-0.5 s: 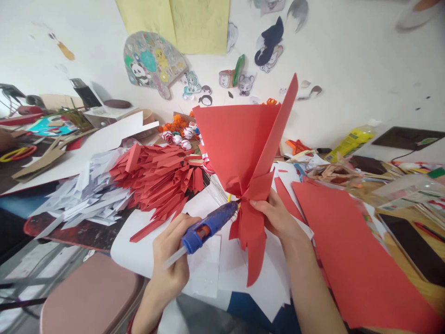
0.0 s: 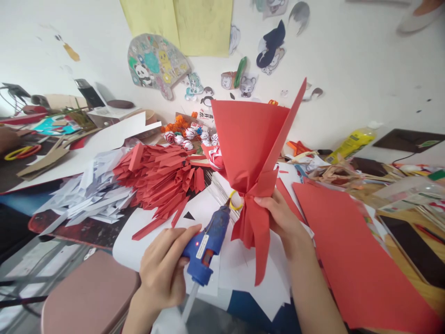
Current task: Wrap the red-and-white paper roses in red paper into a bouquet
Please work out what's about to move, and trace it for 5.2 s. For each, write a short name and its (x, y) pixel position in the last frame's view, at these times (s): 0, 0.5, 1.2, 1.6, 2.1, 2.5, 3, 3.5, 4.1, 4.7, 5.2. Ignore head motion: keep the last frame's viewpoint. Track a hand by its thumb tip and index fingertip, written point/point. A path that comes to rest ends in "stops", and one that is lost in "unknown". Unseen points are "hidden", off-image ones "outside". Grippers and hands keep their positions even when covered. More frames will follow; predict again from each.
red paper-wrapped bouquet: (253, 164) (261, 164) (262, 167) (262, 166) (263, 165) (262, 166) (269, 164) (269, 164) (276, 153) (285, 134) (269, 139)
blue hot glue gun: (210, 243) (200, 256) (202, 241) (203, 227) (197, 214) (195, 214) (201, 241) (205, 231) (207, 229) (203, 203) (219, 189)
left hand: (186, 257)/(199, 229) (177, 273)/(188, 247) (190, 265)/(196, 243) (193, 249)/(197, 231) (191, 234)/(193, 218) (188, 231)/(191, 216) (183, 256)/(194, 236) (187, 248)/(196, 228) (191, 245)/(198, 226) (191, 223)/(198, 212) (208, 205)/(212, 216)
right hand: (253, 195)/(251, 187) (259, 192)/(257, 186) (259, 191)/(258, 188) (259, 191)/(259, 187) (260, 191)/(259, 189) (260, 191)/(260, 188) (267, 187)/(265, 183) (267, 187)/(265, 183) (271, 179)/(269, 177) (271, 161)/(274, 155) (260, 169)/(263, 160)

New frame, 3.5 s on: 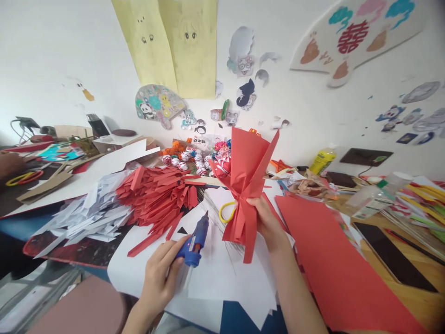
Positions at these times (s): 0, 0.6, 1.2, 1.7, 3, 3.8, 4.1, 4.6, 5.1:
red paper-wrapped bouquet: (248, 180) (252, 171) (257, 156) (248, 160) hidden (242, 163) stops
blue hot glue gun: (197, 240) (199, 238) (195, 215) (209, 202) (215, 205) stops
left hand: (181, 257)/(188, 238) (184, 254)/(191, 235) (185, 232)/(190, 224) (199, 215)/(203, 227) (204, 218)/(210, 222) (202, 218)/(207, 218) (203, 219)/(208, 222) (204, 218)/(209, 214) (203, 220)/(209, 225)
right hand: (247, 198)/(246, 196) (249, 192)/(249, 191) (250, 177)/(252, 173) (242, 184)/(245, 178) unknown

